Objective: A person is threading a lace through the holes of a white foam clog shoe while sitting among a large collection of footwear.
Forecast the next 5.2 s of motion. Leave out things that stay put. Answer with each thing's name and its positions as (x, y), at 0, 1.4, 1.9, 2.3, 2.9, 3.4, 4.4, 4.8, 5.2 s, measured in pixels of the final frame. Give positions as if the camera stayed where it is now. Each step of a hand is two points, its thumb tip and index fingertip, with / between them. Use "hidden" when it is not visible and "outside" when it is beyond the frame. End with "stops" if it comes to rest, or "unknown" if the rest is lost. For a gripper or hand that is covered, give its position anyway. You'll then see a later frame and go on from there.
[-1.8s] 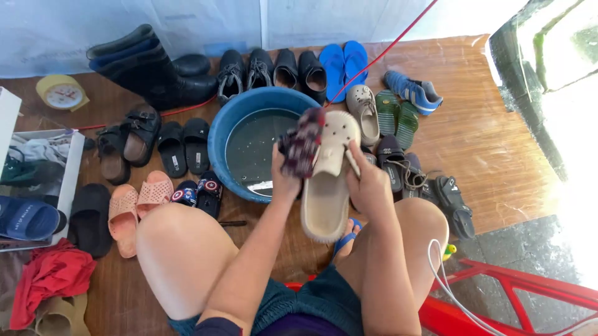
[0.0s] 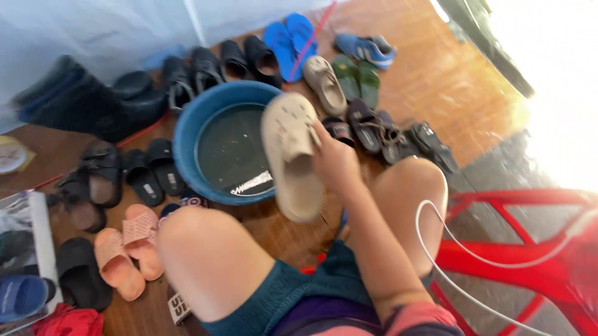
white foam clog: (292, 154) (263, 96) (285, 112) (283, 133) (277, 141) (341, 153) (302, 129) (281, 136) (269, 137)
brown shoelace: (389, 136) (389, 136) (388, 128) (384, 112) (352, 30) (266, 177) (314, 141) (285, 138) (270, 139)
right hand: (317, 152)/(315, 120) (365, 131)/(372, 112) (378, 135)/(377, 126) (386, 86)/(381, 92) (399, 19)/outside (262, 269)/(210, 256) (351, 144)/(344, 106) (320, 163)/(305, 131) (380, 189)/(360, 203)

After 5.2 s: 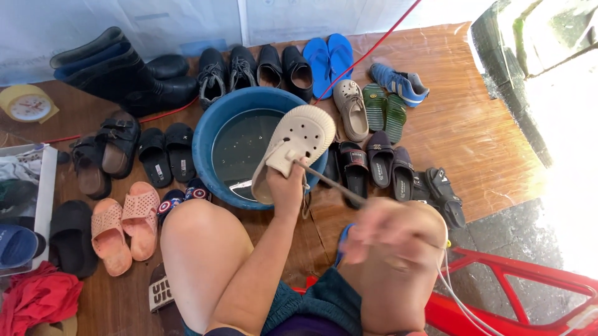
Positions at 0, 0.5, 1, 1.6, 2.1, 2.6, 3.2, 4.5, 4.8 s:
white foam clog: (294, 149) (292, 135) (305, 136) (316, 139) (315, 145) (304, 150) (324, 137) (304, 159) (313, 169)
brown shoelace: (332, 183) (386, 185) (312, 215) (312, 212) (312, 213) (313, 213) (315, 214) (323, 195) (329, 198)
left hand: (304, 159)/(289, 149) (287, 159)/(280, 135) (290, 159)/(282, 143) (307, 171)/(293, 151) (306, 167)/(294, 152) (317, 174)/(309, 162) (297, 162)/(305, 154) (331, 187)/(321, 176) (337, 188)/(333, 162)
right hand: (408, 242)/(383, 250) (469, 197)/(467, 175) (323, 169)/(318, 165) (326, 166)/(324, 165) (320, 173)/(321, 167) (322, 176)/(324, 167) (326, 168)/(324, 168) (345, 142)/(342, 154) (335, 118)/(332, 122)

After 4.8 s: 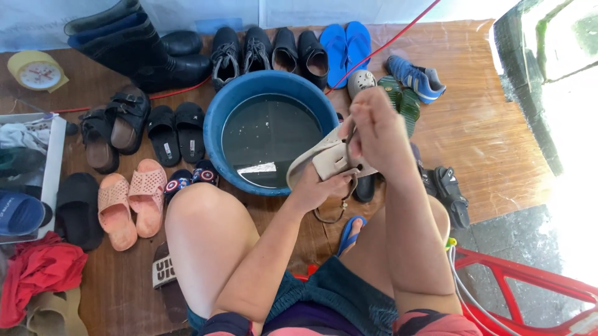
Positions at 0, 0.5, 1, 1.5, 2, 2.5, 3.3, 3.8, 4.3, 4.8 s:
white foam clog: (329, 157) (341, 130) (331, 129) (339, 130) (315, 142) (313, 138) (309, 138) (300, 135) (303, 135) (330, 129)
brown shoelace: (348, 187) (328, 192) (329, 190) (341, 177) (334, 187) (330, 189) (327, 195) (323, 194) (326, 196) (324, 199)
left hand: (352, 178)/(350, 151) (311, 140)/(332, 135) (322, 147)/(319, 183) (335, 157)/(337, 140) (335, 167)/(329, 169) (334, 162)/(330, 162) (315, 158)/(321, 159) (301, 148)/(311, 165) (312, 154)/(320, 173) (315, 157)/(318, 137)
right hand: (360, 105)/(357, 109) (346, 159)/(344, 152) (340, 157)/(344, 155) (366, 142)/(368, 142) (343, 152)/(342, 146) (345, 157)/(340, 155) (334, 150)/(329, 143) (329, 150)/(324, 143) (325, 148)/(321, 140) (334, 147)/(326, 144)

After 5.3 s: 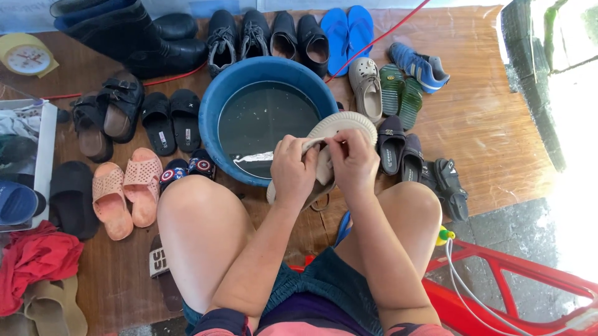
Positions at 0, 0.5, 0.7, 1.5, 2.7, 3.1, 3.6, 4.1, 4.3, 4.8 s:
white foam clog: (327, 152) (325, 159) (322, 160) (328, 88) (324, 101) (324, 101) (322, 102) (323, 84) (313, 69) (272, 59)
brown shoelace: (323, 198) (323, 201) (321, 201) (334, 167) (343, 137) (342, 138) (342, 139) (339, 130) (334, 119) (333, 119)
left hand: (316, 144)/(310, 149) (313, 145)/(305, 153) (313, 146)/(305, 154) (328, 60)/(321, 68) (324, 76)/(327, 76) (323, 78)/(325, 77) (321, 79)/(323, 77) (313, 66)/(307, 71) (294, 52)/(293, 53) (246, 38)/(242, 36)
right hand: (329, 138)/(337, 140) (329, 143)/(330, 142) (323, 139)/(328, 140) (351, 65)/(348, 55) (361, 45)/(356, 48) (357, 47)/(353, 48) (351, 51)/(345, 50) (367, 52)/(368, 44) (335, 75)/(345, 83) (348, 136)/(346, 141)

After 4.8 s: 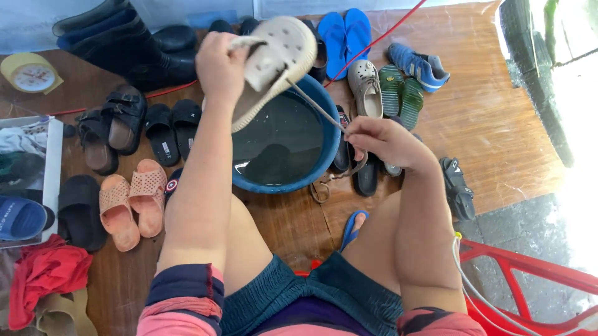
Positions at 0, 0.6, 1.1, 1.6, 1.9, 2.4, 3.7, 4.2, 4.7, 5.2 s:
white foam clog: (269, 65) (321, 95) (325, 122) (329, 129) (329, 126) (329, 123) (319, 104) (322, 66) (325, 71) (303, 52)
brown shoelace: (332, 121) (331, 172) (332, 177) (329, 180) (327, 181) (326, 181) (339, 121) (334, 90) (330, 96) (325, 83)
left hand: (243, 46)/(238, 44) (303, 76)/(301, 76) (319, 99)/(313, 103) (328, 105)/(323, 109) (331, 109)/(329, 111) (341, 117)/(334, 121) (310, 96)/(307, 95) (302, 79)/(284, 89) (315, 83)/(308, 82) (298, 63)/(288, 52)
right hand: (347, 138)/(345, 143) (342, 115)/(341, 113) (355, 104)/(355, 101) (339, 109)/(345, 108) (341, 113)/(353, 97) (348, 111)/(346, 108) (371, 84)/(364, 103) (354, 74)/(361, 82) (349, 78)/(366, 71) (314, 146)/(317, 140)

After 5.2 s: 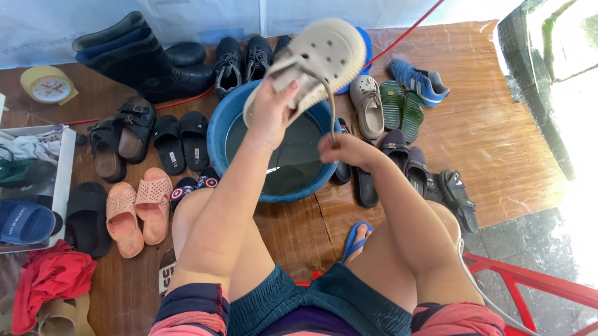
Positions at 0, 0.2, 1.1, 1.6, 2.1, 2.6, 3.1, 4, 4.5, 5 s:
white foam clog: (308, 70) (285, 58) (304, 106) (305, 113) (309, 116) (307, 116) (303, 116) (294, 114) (294, 107) (235, 76)
brown shoelace: (329, 98) (321, 100) (356, 117) (341, 100) (336, 99) (334, 100) (335, 109) (334, 112) (325, 106) (360, 97)
left hand: (303, 79)/(294, 69) (284, 77)/(267, 65) (311, 116)/(299, 97) (315, 125)/(303, 101) (318, 126)/(312, 108) (317, 124)/(310, 103) (318, 122)/(310, 104) (308, 117)/(297, 100) (295, 104)/(285, 91) (234, 81)/(216, 68)
right hand: (317, 158)/(320, 153) (356, 167)/(355, 168) (401, 75)/(413, 64) (330, 115)/(336, 91) (324, 123)/(337, 115) (321, 125)/(336, 117) (319, 131)/(322, 124) (319, 131)/(323, 127) (313, 130)/(323, 135) (498, 119)/(489, 135)

